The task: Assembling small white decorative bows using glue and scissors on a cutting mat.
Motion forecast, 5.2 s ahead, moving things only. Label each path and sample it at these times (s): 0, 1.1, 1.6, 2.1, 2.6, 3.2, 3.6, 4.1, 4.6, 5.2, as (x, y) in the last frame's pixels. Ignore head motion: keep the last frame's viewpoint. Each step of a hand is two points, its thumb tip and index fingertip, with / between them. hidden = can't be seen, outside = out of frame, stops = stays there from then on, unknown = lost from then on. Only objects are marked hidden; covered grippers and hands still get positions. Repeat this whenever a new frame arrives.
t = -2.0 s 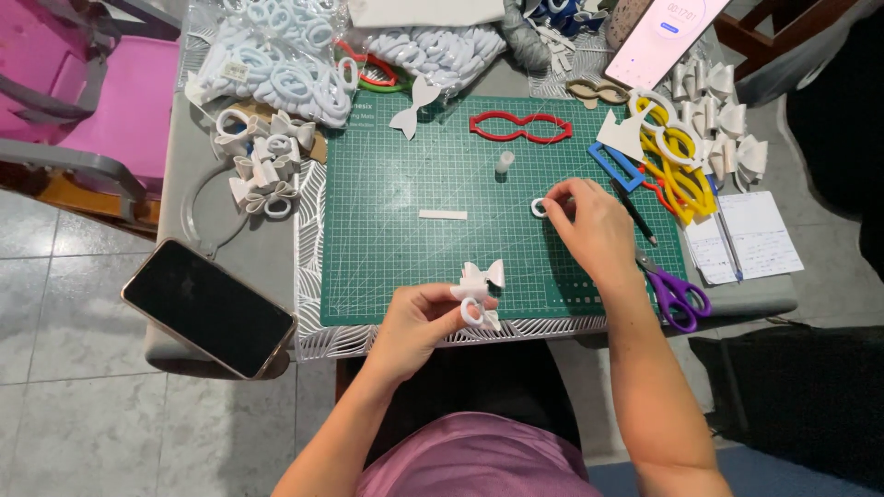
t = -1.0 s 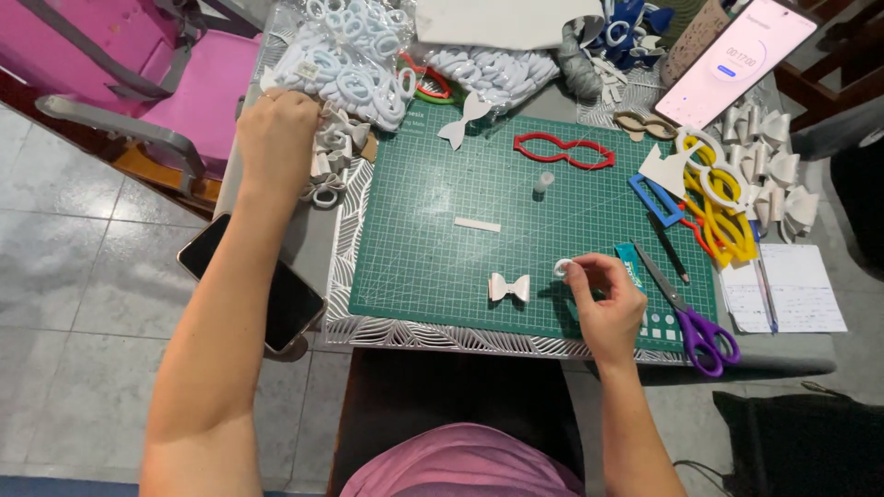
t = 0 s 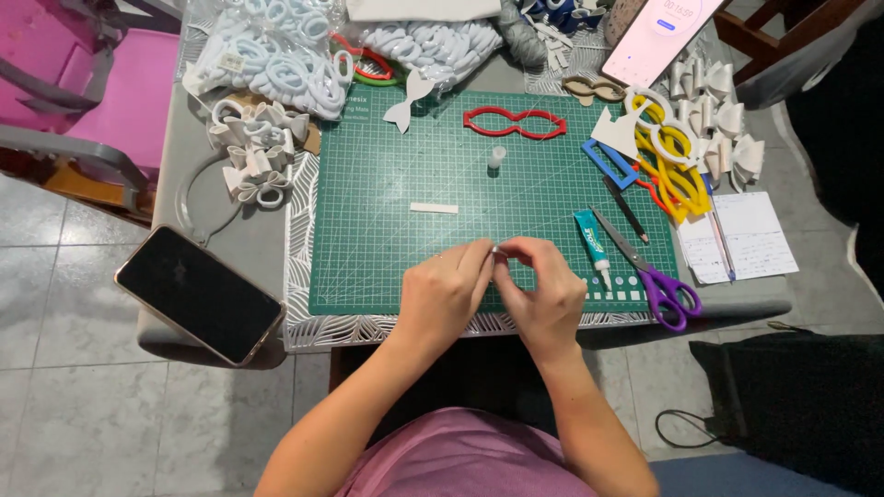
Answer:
white elastic hair tie: (496, 251) (492, 254) (486, 259) (491, 257) (478, 258) (474, 263) (472, 263) (478, 262) (471, 263) (469, 264)
left hand: (490, 256)/(488, 252) (479, 255)/(485, 252) (479, 258)/(486, 252) (479, 253)/(486, 248) (462, 259)/(464, 256) (461, 268)/(459, 267) (460, 269)/(458, 268) (464, 268)/(467, 269) (461, 272)/(469, 269) (472, 305)/(469, 275)
right hand: (500, 253)/(503, 248) (492, 255)/(506, 259) (488, 259)/(496, 270) (499, 255)/(504, 269) (487, 258)/(503, 265) (482, 268)/(498, 263) (478, 269)/(490, 261) (478, 270)/(488, 255) (476, 272)/(487, 251) (477, 277)/(482, 248)

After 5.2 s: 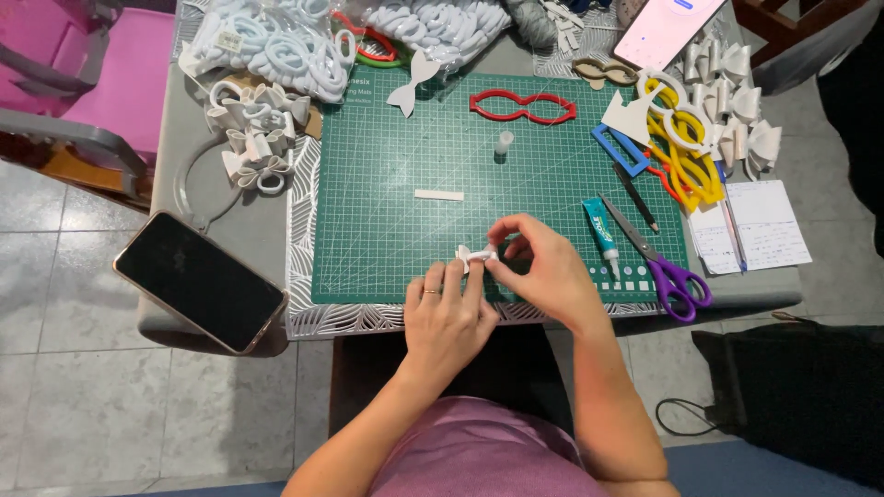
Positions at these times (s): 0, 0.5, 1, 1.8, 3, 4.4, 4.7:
narrow white strip: (439, 195) (439, 195) (440, 201) (532, 246) (521, 242) stops
right hand: (486, 267)/(492, 237) (450, 202)/(458, 189) (455, 209)/(458, 196) (528, 246)/(531, 242) stops

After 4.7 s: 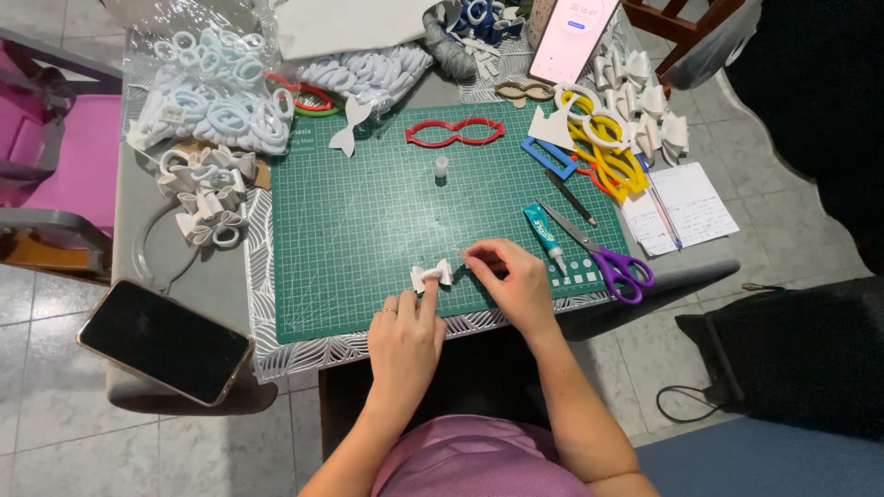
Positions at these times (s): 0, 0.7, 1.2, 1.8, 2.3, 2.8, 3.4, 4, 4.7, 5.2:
narrow white strip: (463, 255) (463, 255) (463, 253) (461, 254) (459, 254) (461, 323) (465, 329) (483, 333) (493, 343) (498, 346)
teal glue tube: (544, 235) (544, 235) (544, 235) (544, 235) (544, 235) (544, 235) (544, 231) (546, 261) (544, 292) (547, 292)
left hand: (429, 310)/(433, 278) (428, 310)/(433, 278) (429, 310)/(433, 278) (428, 312)/(431, 279) (432, 313)/(437, 285) (460, 313)/(463, 302) (464, 310)/(468, 308) (480, 318)/(475, 314) (486, 329)/(484, 322) (485, 332)/(485, 324)
right hand: (466, 257)/(467, 253) (466, 257)/(467, 254) (467, 258)/(468, 253) (465, 258)/(467, 254) (465, 259)/(466, 253) (459, 332)/(474, 309) (531, 241)/(553, 218) (554, 254)/(544, 250) (546, 293)/(538, 294) (549, 294)/(542, 295)

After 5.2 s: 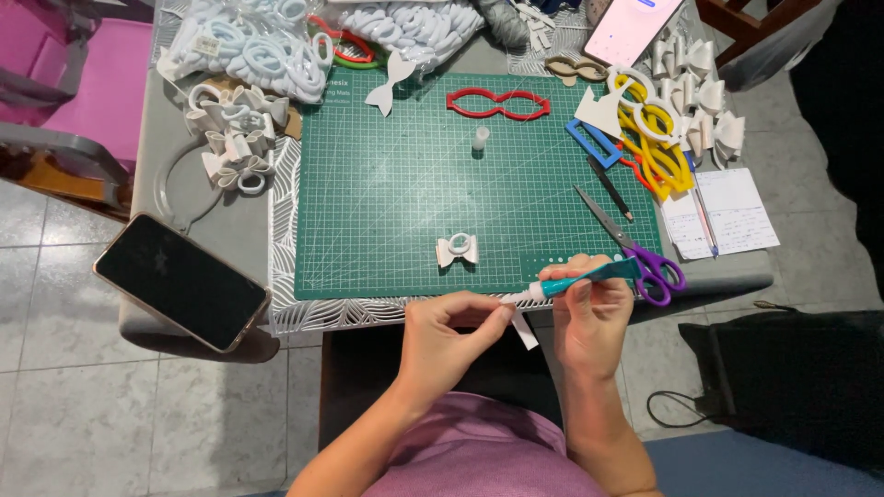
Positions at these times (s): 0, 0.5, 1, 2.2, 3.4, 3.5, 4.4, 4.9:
small white bow: (457, 250) (457, 250) (457, 250) (457, 250) (461, 252) (460, 251) (488, 268) (494, 264)
white elastic hair tie: (460, 243) (460, 243) (460, 243) (460, 243) (461, 245) (460, 244) (491, 267) (495, 273)
narrow white strip: (522, 327) (525, 330) (525, 330) (521, 327) (505, 244) (503, 242) (513, 236) (530, 223)
teal glue tube: (577, 279) (580, 278) (584, 275) (584, 249) (560, 226) stops
left hand: (510, 312)/(511, 304) (515, 315)/(513, 307) (517, 314)/(516, 308) (512, 312)/(510, 304) (455, 272)/(447, 240) (456, 273)/(447, 243) (485, 272)/(492, 264) (492, 284)/(492, 260)
right hand: (582, 282)/(571, 282) (582, 279)/(572, 281) (588, 278)/(578, 278) (583, 246)/(581, 247) (506, 254)/(507, 243) (496, 257)/(501, 236) (500, 259)/(511, 229) (530, 241)/(534, 229)

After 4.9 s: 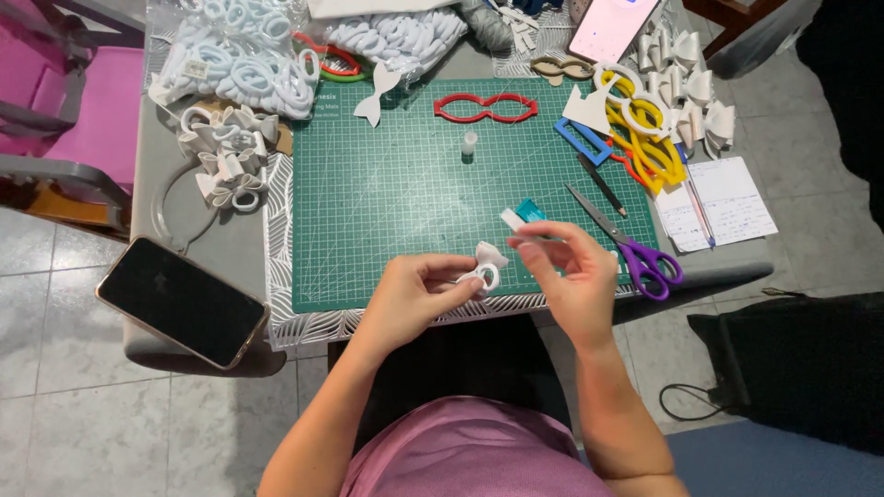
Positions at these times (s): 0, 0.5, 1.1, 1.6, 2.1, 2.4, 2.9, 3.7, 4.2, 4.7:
small white bow: (485, 268) (490, 262) (497, 261) (500, 266) (501, 264) (499, 261) (501, 269) (519, 284) (523, 289) (529, 287)
white elastic hair tie: (486, 276) (492, 273) (498, 273) (503, 280) (498, 282) (497, 281) (496, 287) (514, 305) stops
narrow white strip: (518, 225) (516, 273) (526, 275) (531, 281) (530, 281) hidden hidden (488, 270) (493, 282) (496, 302)
left hand: (484, 288)/(484, 263) (490, 285)/(485, 255) (497, 284)/(489, 256) (506, 284)/(497, 261) (495, 280)/(492, 265) (497, 280)/(489, 261) (502, 286)/(495, 269) (503, 293)/(504, 283) (520, 304)/(509, 287) (519, 308)/(516, 295)
right hand: (519, 243)/(523, 231) (510, 277)/(525, 269) (502, 269)/(519, 263) (505, 273)/(523, 271) (502, 275)/(521, 271) (503, 273)/(524, 265) (509, 277)/(522, 264) (515, 288)/(520, 283) (508, 301)/(517, 294) (516, 296)/(532, 269)

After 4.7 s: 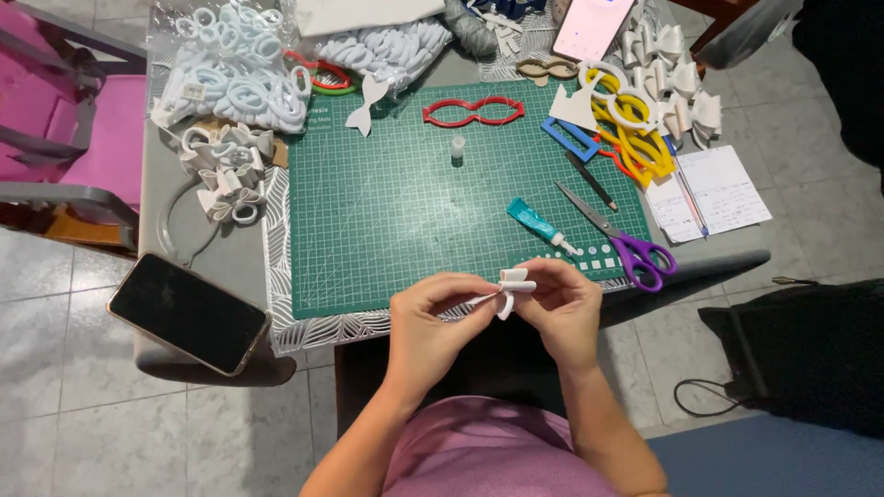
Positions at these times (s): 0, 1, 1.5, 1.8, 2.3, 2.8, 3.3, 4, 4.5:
small white bow: (515, 283) (540, 291) (531, 279) (532, 278) (508, 268) (502, 265) (493, 270) (494, 287) (490, 277)
white elastic hair tie: (506, 305) (531, 310) (522, 294) (526, 287) (506, 279) (501, 278) (497, 279) (503, 294) (501, 279)
narrow white strip: (481, 298) (513, 298) hidden hidden hidden hidden hidden (495, 308) (505, 281)
left hand: (504, 303)/(499, 290) (511, 314)/(517, 305) (511, 314)/(516, 290) (505, 333)/(516, 293) (497, 281)/(496, 267) (494, 280)/(491, 266) (486, 286)/(488, 270) (495, 296)/(486, 293) (494, 284)/(483, 285)
right hand: (505, 293)/(520, 265) (529, 302)/(570, 286) (540, 306)/(559, 274) (524, 296)/(555, 272) (508, 283)/(536, 262) (503, 278)/(531, 262) (494, 283)/(530, 265) (561, 275)/(575, 237) (643, 282)/(640, 240)

